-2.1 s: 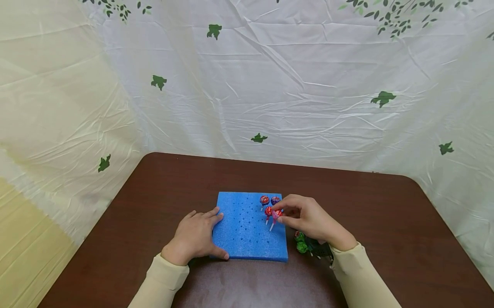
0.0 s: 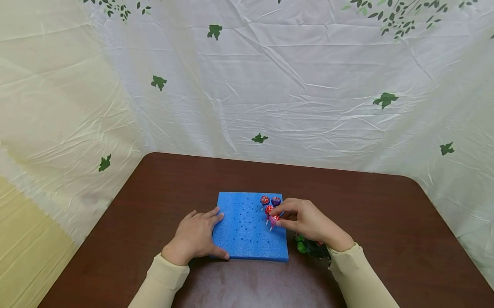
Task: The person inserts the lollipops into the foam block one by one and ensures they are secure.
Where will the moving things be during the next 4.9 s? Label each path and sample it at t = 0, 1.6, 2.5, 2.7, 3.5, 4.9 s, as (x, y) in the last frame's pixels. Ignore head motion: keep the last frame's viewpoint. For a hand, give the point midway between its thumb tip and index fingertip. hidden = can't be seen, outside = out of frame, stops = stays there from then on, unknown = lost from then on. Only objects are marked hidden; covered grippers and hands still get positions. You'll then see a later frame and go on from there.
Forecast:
right hand: (281, 219) (302, 202) (305, 209) stops

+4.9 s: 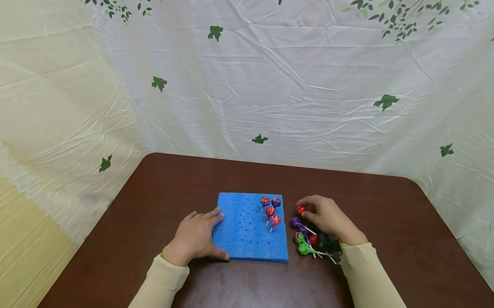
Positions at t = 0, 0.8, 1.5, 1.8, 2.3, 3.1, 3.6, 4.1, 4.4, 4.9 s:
red lollipop: (301, 210) (298, 200) (294, 201) (291, 202) (283, 213) (277, 222) (274, 226) (273, 226) stops
right hand: (306, 209) (304, 200) (299, 202) (297, 203) (289, 213) (283, 222) (280, 226) stops

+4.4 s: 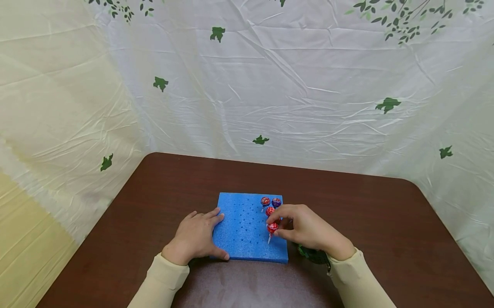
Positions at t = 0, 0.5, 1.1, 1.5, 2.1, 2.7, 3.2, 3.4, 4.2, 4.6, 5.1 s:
right hand: (279, 228) (278, 228) (276, 231) (276, 231) (277, 230) (282, 226) (301, 213) (303, 213) (299, 220) (298, 221) (299, 216)

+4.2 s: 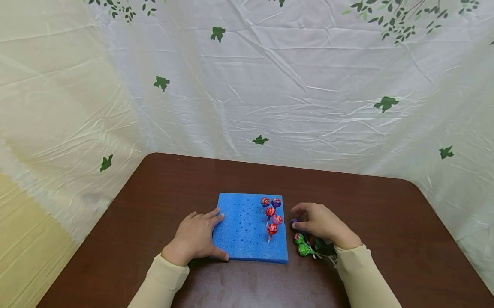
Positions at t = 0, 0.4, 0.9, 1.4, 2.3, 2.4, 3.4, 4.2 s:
purple lollipop: (294, 223) (295, 221) (296, 215) (296, 207) (273, 191) (270, 189) (252, 178) (249, 185)
right hand: (299, 219) (299, 220) (300, 215) (300, 207) (278, 192) (275, 190) (258, 177) (256, 183)

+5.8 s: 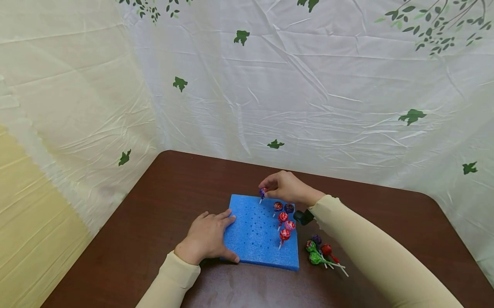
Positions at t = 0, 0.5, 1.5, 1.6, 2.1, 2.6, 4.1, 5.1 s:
red lollipop: (326, 250) (326, 250) (326, 250) (326, 250) (326, 250) (326, 250) (331, 243) (317, 212)
right hand: (270, 191) (270, 191) (285, 185) (290, 186) (316, 212) (329, 237) (335, 243) (320, 212)

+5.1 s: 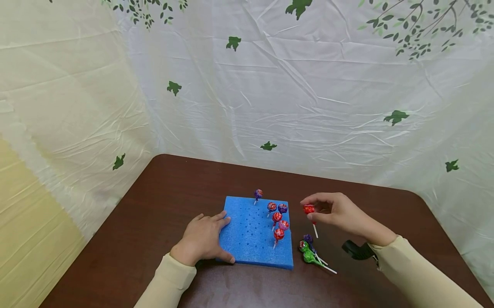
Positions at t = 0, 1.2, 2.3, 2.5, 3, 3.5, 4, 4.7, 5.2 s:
red lollipop: (309, 210) (260, 200) (253, 200) stops
right hand: (312, 210) (265, 201) stops

